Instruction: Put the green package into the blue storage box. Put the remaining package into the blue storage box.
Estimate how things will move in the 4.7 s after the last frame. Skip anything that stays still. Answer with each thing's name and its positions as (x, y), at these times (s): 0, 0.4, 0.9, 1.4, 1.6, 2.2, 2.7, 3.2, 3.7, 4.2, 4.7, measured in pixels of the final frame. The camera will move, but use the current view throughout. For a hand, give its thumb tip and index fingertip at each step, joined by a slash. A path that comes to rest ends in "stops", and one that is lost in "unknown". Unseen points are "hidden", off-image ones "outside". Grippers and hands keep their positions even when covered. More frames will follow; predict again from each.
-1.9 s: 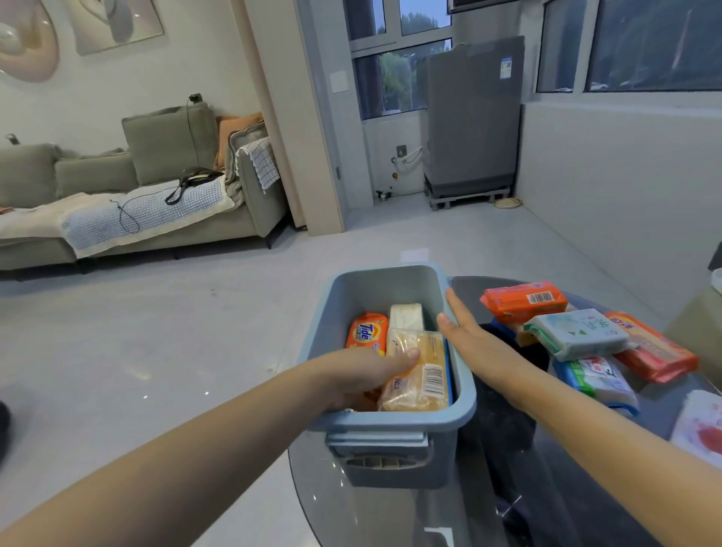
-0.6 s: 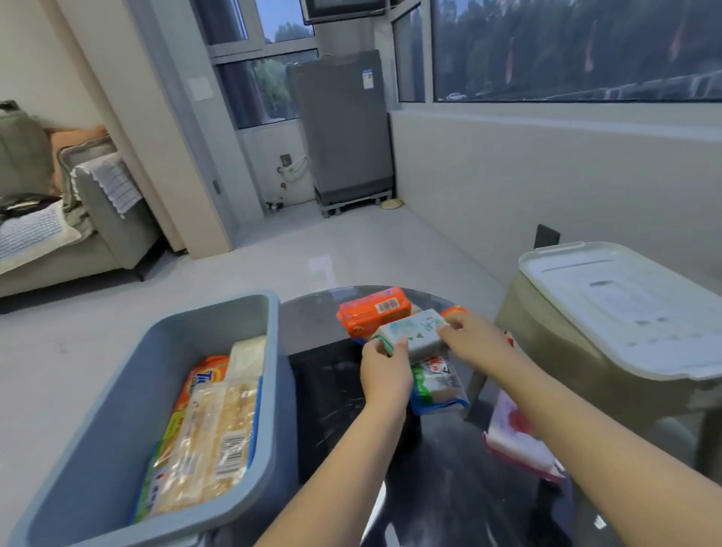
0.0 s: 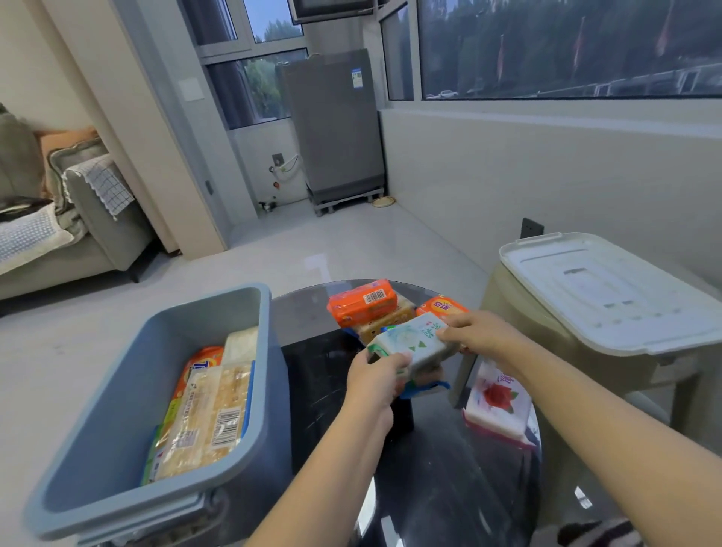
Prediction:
pale green soap package: (413, 344) (486, 357) (498, 377) (463, 379) (411, 327) (224, 308) (249, 295) (237, 300) (231, 322) stops
white and pink rose soap package: (499, 403) (499, 403) (499, 403) (450, 434) (409, 388) (186, 324) (232, 337) (241, 348) hidden hidden hidden
left hand: (410, 354)/(391, 343) (491, 375)/(483, 375) (503, 391)/(472, 392) (462, 389)/(458, 389) (406, 334)/(404, 345) (198, 312)/(204, 333) (223, 337)/(225, 353) (198, 314)/(221, 334) (219, 322)/(224, 330) (205, 305)/(204, 298) (304, 281)/(308, 271)
right hand: (437, 333)/(438, 332) (491, 341)/(487, 332) (497, 358)/(505, 349) (460, 357)/(463, 339) (416, 317)/(415, 284) (219, 308)/(228, 300) (251, 288)/(255, 281) (236, 289)/(245, 283) (229, 310)/(242, 298) (245, 310)/(256, 284) (363, 281)/(359, 273)

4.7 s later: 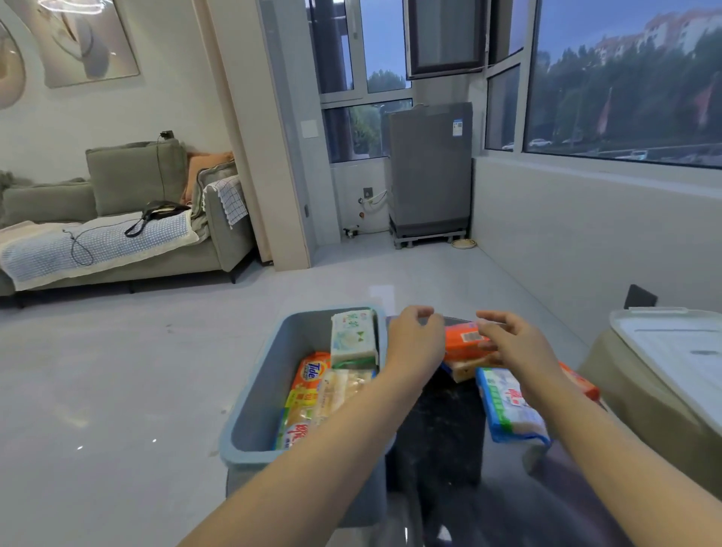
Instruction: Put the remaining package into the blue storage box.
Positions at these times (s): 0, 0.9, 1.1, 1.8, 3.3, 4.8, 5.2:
bright orange soap package with barcode: (468, 341) (461, 338) (460, 339) (522, 331) (542, 325) (386, 360) (382, 361)
small yellow soap pack with blue edge: (472, 367) (472, 367) (472, 367) (471, 354) (485, 297) (310, 358) (305, 376)
left hand: (431, 312)/(432, 303) (438, 331)/(429, 334) (445, 341)/(431, 334) (468, 350)/(457, 339) (485, 305)/(448, 288) (332, 350)/(295, 340) (309, 396)/(303, 376)
right hand: (478, 321)/(473, 313) (484, 339)/(485, 331) (485, 335)/(487, 335) (537, 325)/(559, 323) (571, 304)/(575, 303) (408, 334)/(414, 325) (406, 339)/(410, 327)

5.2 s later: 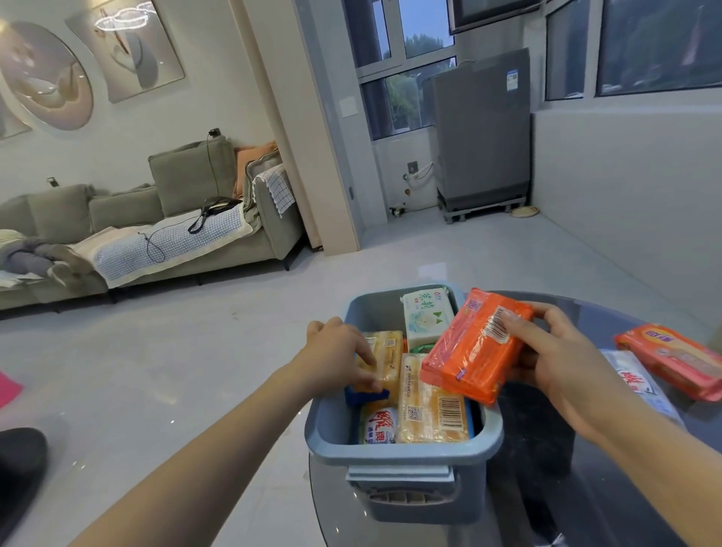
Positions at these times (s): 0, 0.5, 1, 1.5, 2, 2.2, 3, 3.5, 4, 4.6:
bright orange soap package with barcode: (477, 344) (474, 345) (379, 355) (373, 407) (371, 413) stops
small yellow soap pack with blue edge: (381, 361) (386, 351) (377, 346) stops
blue and white soap package: (641, 386) (641, 386) (641, 386) (641, 386) (641, 386) (641, 386) (641, 386) (628, 384) (613, 362) (631, 372)
orange-red soap package with yellow label: (673, 361) (673, 361) (673, 361) (673, 361) (673, 361) (673, 361) (673, 361) (673, 361) (661, 355) (680, 347)
left hand: (387, 382)/(377, 361) (396, 366)/(380, 342) (341, 319)/(357, 309) (360, 362)/(362, 327) (358, 359)/(354, 326) (356, 351)/(356, 327) (604, 355)/(606, 336) (611, 373)/(613, 373) (603, 354)/(567, 338) (616, 360)/(571, 352)
right hand: (504, 318)/(504, 303) (500, 319)/(500, 306) (388, 318)/(397, 310) (372, 378)/(372, 376) (375, 362)/(361, 352) (399, 353)/(380, 343) (646, 364)/(628, 353) (643, 382)/(631, 376) (666, 350)/(672, 329) (673, 344)/(708, 326)

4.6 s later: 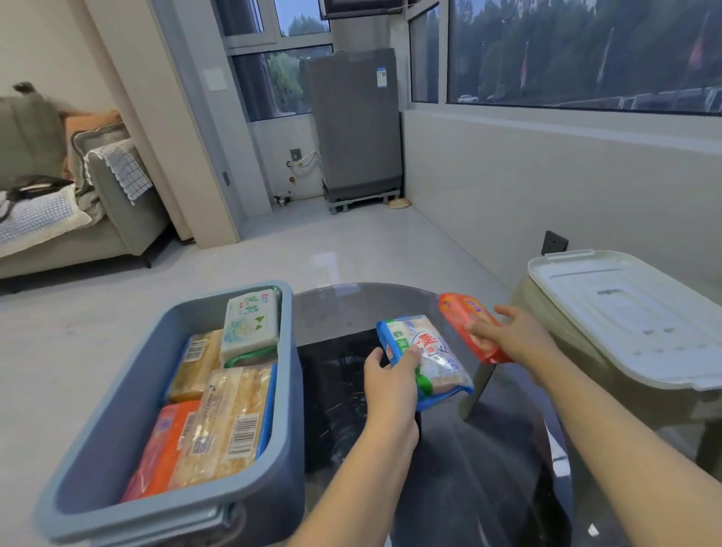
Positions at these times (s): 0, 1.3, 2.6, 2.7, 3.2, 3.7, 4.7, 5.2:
blue storage box: (192, 420) (192, 420) (192, 420) (192, 420) (192, 420) (197, 437) (314, 376) (319, 376)
blue and white soap package: (425, 359) (181, 348) (359, 294) stops
orange-red soap package with yellow label: (474, 327) (305, 353) (213, 374) (178, 395) (181, 422) (264, 333) stops
left hand: (418, 348)/(392, 343) (163, 316)/(147, 316) (157, 328)/(176, 321) (144, 341)/(152, 329) (152, 385)/(156, 377) (111, 423)/(110, 383) (231, 332)/(235, 311) (238, 382)/(197, 361)
right hand: (467, 325)/(493, 307) (259, 358)/(274, 333) (173, 346)/(211, 317) (156, 352)/(189, 317) (144, 385)/(162, 371) (250, 340)/(253, 299) (366, 338)/(401, 331) (397, 297)/(425, 270)

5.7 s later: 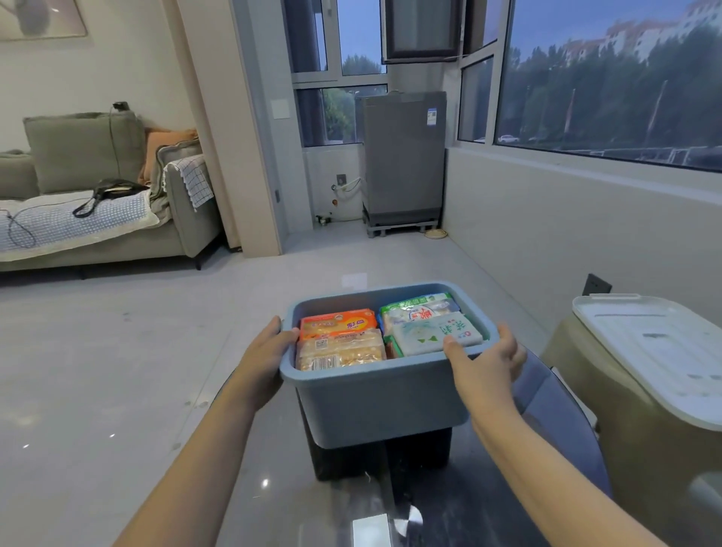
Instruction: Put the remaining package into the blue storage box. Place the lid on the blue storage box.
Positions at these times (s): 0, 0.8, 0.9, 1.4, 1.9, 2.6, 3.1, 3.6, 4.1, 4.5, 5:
blue storage box: (386, 361) (382, 384) stops
white box lid with handle: (663, 350) (663, 350) (663, 350) (705, 357) (702, 351) (586, 252) (434, 283) (370, 272) (388, 301) (391, 323) (390, 327)
left hand: (304, 332)/(286, 327) (399, 318)/(400, 298) (454, 321)/(457, 299) (590, 359)/(590, 346) (587, 352)/(596, 342) (464, 253)/(472, 234) (353, 262)/(327, 251) (324, 285)/(304, 285) (283, 303)/(288, 302) (291, 320)/(279, 339) (299, 330)/(302, 339)
right hand: (448, 336)/(501, 317) (501, 331)/(520, 318) (534, 327)/(540, 318) (634, 373)/(655, 360) (652, 359)/(654, 367) (678, 247)/(669, 259) (539, 261)/(501, 265) (455, 292)/(450, 281) (477, 281)/(473, 278) (465, 304)/(467, 290) (460, 312)/(458, 320)

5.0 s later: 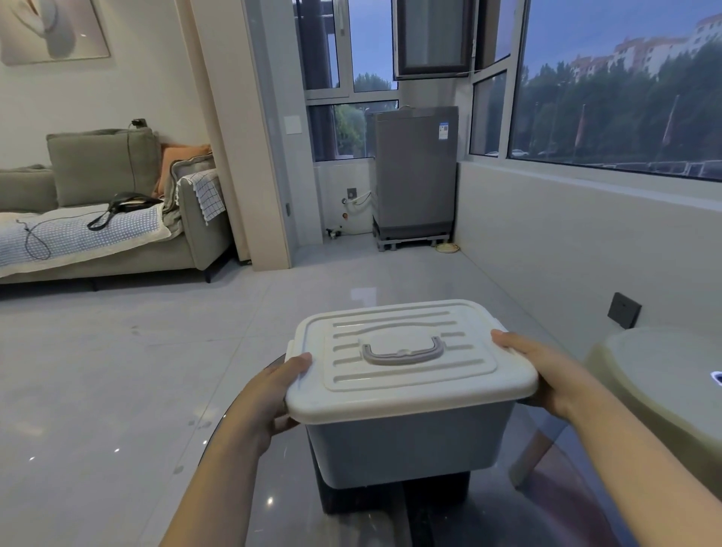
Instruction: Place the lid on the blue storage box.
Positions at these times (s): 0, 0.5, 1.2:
white box lid with handle: (408, 355) (407, 357) (379, 350)
left hand: (308, 357)/(311, 367) (303, 355)/(305, 361) (271, 353)/(277, 360)
right hand: (486, 339)/(483, 347) (494, 336)/(489, 339) (465, 333)/(466, 320)

